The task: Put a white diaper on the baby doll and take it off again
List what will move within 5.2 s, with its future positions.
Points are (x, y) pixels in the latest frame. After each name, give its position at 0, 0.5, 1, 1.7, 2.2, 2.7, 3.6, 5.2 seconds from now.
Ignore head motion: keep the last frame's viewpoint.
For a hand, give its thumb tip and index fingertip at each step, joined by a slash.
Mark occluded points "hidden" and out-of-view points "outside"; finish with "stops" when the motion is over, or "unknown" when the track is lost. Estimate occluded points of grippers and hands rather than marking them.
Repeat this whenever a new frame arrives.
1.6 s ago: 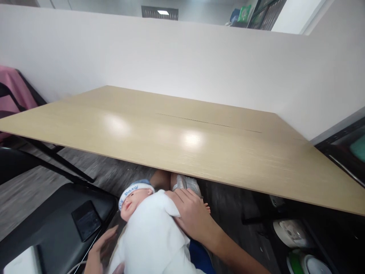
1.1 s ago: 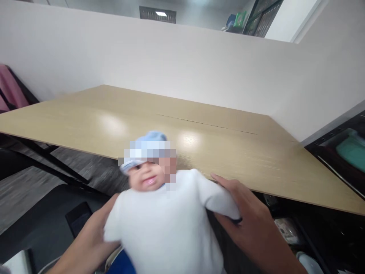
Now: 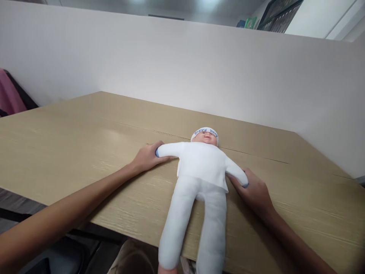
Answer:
baby doll in white outfit: (202, 171) (202, 138) (202, 136) (202, 139) (202, 139) (202, 139) (202, 139) (192, 132)
white disposable diaper: outside outside outside outside outside hidden outside (193, 187)
left hand: (172, 156)/(165, 149) (179, 132)/(171, 126) (175, 133)/(171, 126) outside outside unknown
right hand: (231, 173)/(234, 173) (223, 143)/(228, 142) (230, 146)/(233, 138) outside unknown

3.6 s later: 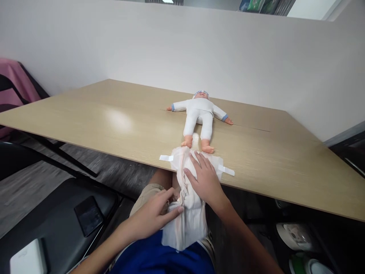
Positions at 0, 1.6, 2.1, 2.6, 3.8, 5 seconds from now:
baby doll in white outfit: (200, 111) (192, 102) (193, 101) (199, 109) (197, 118) (197, 118)
white disposable diaper: (190, 194) (194, 143) (194, 135) (195, 125) (196, 127) (198, 125)
left hand: (183, 208)/(180, 204) (216, 102)/(219, 98) (213, 106)/(216, 102) (191, 127)/(197, 120) (185, 129)/(184, 132) (192, 104)/(193, 105)
right hand: (186, 169)/(189, 154) (188, 122)/(188, 118) unknown

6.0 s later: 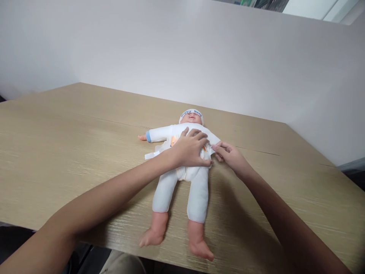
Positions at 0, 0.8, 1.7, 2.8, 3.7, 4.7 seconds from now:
left hand: (211, 162)/(209, 146) (165, 146)/(169, 141) (180, 133)/(172, 143) (177, 187)/(173, 183) (179, 175)/(174, 174) (178, 173)/(170, 159)
right hand: (210, 144)/(216, 152) (207, 152)/(200, 144) (172, 143)/(174, 129) (194, 190)/(192, 187) (188, 184)/(188, 177) (195, 174)/(198, 174)

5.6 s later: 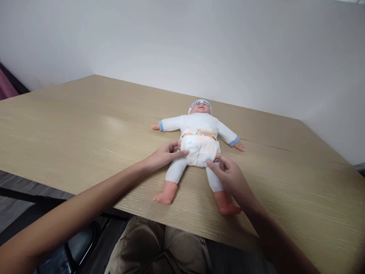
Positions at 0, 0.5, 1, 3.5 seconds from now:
baby doll in white outfit: (200, 134) (200, 134) (199, 134) outside
white disposable diaper: (199, 148) (199, 149) (199, 148) outside
left hand: (190, 151)/(190, 148) (183, 156)/(187, 150) (177, 129)/(173, 120) (39, 255)/outside
right hand: (206, 160)/(206, 160) (210, 170)/(208, 159) (222, 139)/(227, 129) outside

